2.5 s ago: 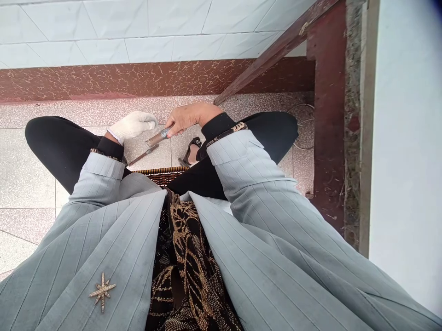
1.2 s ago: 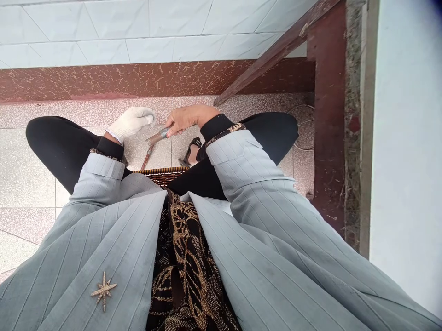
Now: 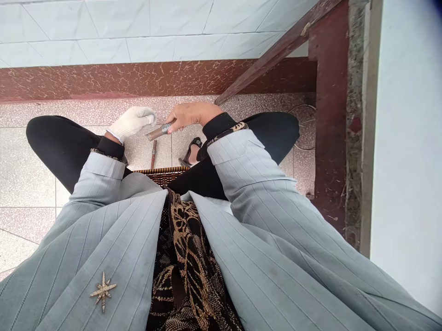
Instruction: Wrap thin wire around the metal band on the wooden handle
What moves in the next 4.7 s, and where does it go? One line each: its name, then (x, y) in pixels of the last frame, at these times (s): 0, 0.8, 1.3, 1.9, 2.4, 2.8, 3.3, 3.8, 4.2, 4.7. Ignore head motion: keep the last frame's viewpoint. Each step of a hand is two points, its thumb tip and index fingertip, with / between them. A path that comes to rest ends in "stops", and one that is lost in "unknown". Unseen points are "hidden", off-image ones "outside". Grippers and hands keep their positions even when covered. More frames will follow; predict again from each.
bent wooden handle with metal band: (168, 126) (179, 86) (168, 130) (181, 82) (169, 123) (170, 116) (180, 85) (169, 128) (172, 107) (176, 95)
thin brown stick wound with wire: (154, 154) (155, 155) (156, 156) (158, 153) (158, 153) (158, 153) (159, 149) (159, 149) (160, 149) (158, 145)
left hand: (151, 120)/(153, 125) (157, 123)/(156, 130) (151, 120)/(151, 126) (161, 125)/(162, 133) (155, 123)/(154, 130) (153, 116)/(151, 124) (160, 124)/(158, 132) (150, 116)/(149, 123) (154, 116)/(153, 125) (161, 125)/(157, 133)
right hand: (169, 133)/(169, 132) (157, 97)/(159, 102) (168, 135)/(170, 136) (167, 82)/(170, 87) (169, 131)/(172, 129) (163, 123)/(165, 123) (165, 86)/(174, 93) (169, 134)/(169, 135) (161, 110)/(164, 113) (169, 102)/(173, 102)

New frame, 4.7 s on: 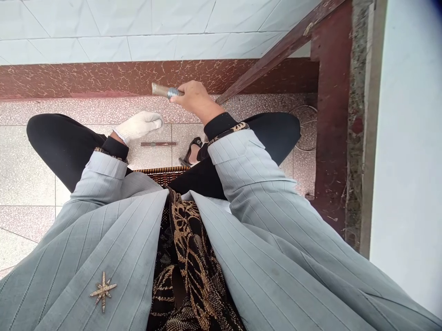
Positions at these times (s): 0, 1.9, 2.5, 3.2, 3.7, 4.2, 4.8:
bent wooden handle with metal band: (178, 94) (167, 128) (176, 89) (181, 83) (173, 99) (173, 109) (172, 103)
thin brown stick wound with wire: (159, 144) (156, 138) (153, 137) (152, 136) (148, 136) stops
left hand: (162, 124)/(158, 132) (152, 117)/(151, 123) (156, 117)/(155, 126) (155, 109)/(153, 120) (157, 123)/(155, 131) (154, 113)/(151, 122) (159, 127)/(153, 132)
right hand: (170, 101)/(174, 101) (168, 134)/(168, 135) (167, 95)/(169, 99) (172, 82)/(169, 89) (168, 106)/(170, 107) (167, 117)/(165, 117) (167, 109)/(171, 112)

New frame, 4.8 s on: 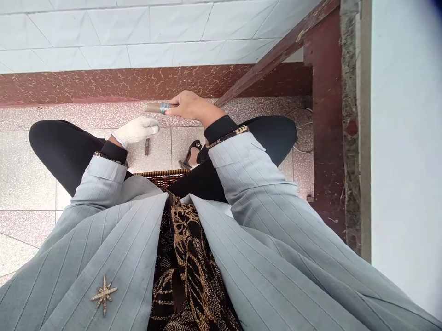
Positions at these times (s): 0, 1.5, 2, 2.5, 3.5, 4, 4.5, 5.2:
bent wooden handle with metal band: (171, 109) (169, 127) (182, 112) (172, 105) (177, 91) (171, 131) (169, 126) (168, 134)
thin brown stick wound with wire: (148, 142) (143, 142) (145, 138) (147, 140) (142, 145) (139, 150) stops
left hand: (158, 131)/(153, 136) (156, 133)/(154, 139) (155, 119)/(154, 127) (156, 125)/(154, 134) (160, 125)/(157, 133) (154, 128)/(152, 134) (154, 123)/(152, 129) (153, 125)/(152, 130)
right hand: (166, 114)/(170, 117) (169, 133)/(170, 132) (173, 118)/(171, 118) (168, 113)/(170, 114) (167, 83)/(172, 93) (172, 136)/(171, 137) (166, 131)/(165, 132) (169, 138)/(167, 140)

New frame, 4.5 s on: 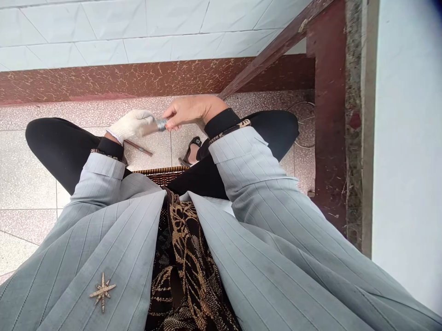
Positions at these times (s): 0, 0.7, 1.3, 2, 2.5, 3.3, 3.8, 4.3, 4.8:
bent wooden handle with metal band: (168, 122) (166, 131) (173, 87) (174, 91) (172, 97) (158, 73) (167, 90) (164, 86) (172, 74)
thin brown stick wound with wire: (137, 147) (135, 145) (133, 143) (132, 146) (133, 143) (120, 135) (134, 132) (135, 138) (135, 138)
left hand: (152, 120)/(151, 126) (151, 121)/(150, 127) (157, 121)/(155, 129) (153, 118)/(153, 125) (155, 124)/(153, 132) (140, 85)/(139, 93) (148, 99)/(145, 109) (149, 98)/(147, 106) (152, 106)/(150, 116)
right hand: (165, 128)/(163, 128) (168, 135)/(166, 136) (159, 81)/(164, 92) (162, 96)/(167, 100) (167, 102)/(170, 105) (144, 80)/(147, 84) (164, 97)/(167, 100) (159, 92)/(155, 95) (165, 83)/(169, 87)

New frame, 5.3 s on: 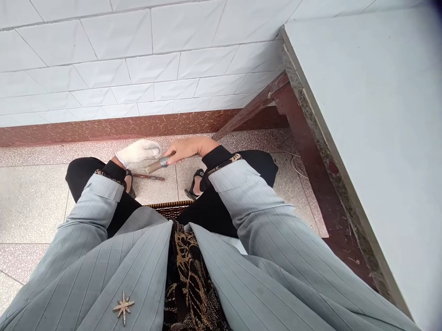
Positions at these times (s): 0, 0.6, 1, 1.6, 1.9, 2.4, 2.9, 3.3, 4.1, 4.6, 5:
bent wooden handle with metal band: (168, 160) (172, 137) (168, 160) (182, 119) (172, 145) (170, 147) (172, 144) (171, 144) (172, 154) (174, 135) (173, 140)
thin brown stick wound with wire: (148, 177) (148, 175) (147, 180) (147, 171) (147, 177) (146, 179) (146, 172) (142, 181) (151, 182) (150, 191) (146, 182)
right hand: (168, 166)/(169, 165) (168, 141)/(170, 141) (169, 165)/(165, 164) (171, 120)/(176, 125) (171, 150)/(170, 150) (165, 152)/(165, 153) (171, 149)/(173, 149) (166, 149)/(165, 150) (171, 160)/(171, 160) (165, 138)/(168, 141) (169, 145)/(173, 145)

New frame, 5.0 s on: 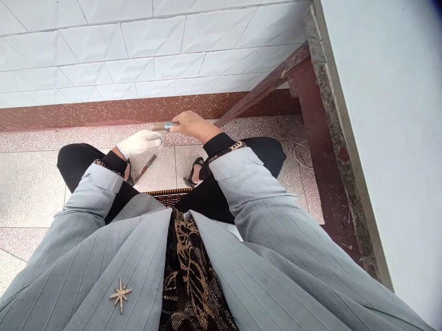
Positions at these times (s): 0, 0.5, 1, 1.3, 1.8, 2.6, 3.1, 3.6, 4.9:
bent wooden handle with metal band: (173, 125) (177, 111) (174, 123) (172, 142) (184, 102) (171, 144) (179, 109) (170, 144) (172, 126)
thin brown stick wound with wire: (145, 169) (148, 171) (151, 172) (151, 172) (151, 173) (152, 174) (155, 172) (155, 172) (158, 169)
left hand: (162, 142)/(159, 148) (154, 130)/(155, 136) (159, 141)/(157, 147) (153, 135)/(153, 140) (159, 137)/(158, 143) (157, 139)/(155, 142) (162, 142)/(159, 147) (155, 136)/(154, 140) (156, 134)/(155, 139)
right hand: (169, 130)/(173, 130) (168, 113)/(170, 117) (172, 130)/(174, 130) (171, 149)/(172, 150) (175, 104)/(180, 110) (169, 150)/(171, 150) (169, 112)/(174, 117) (169, 150)/(169, 151) (163, 130)/(169, 133)

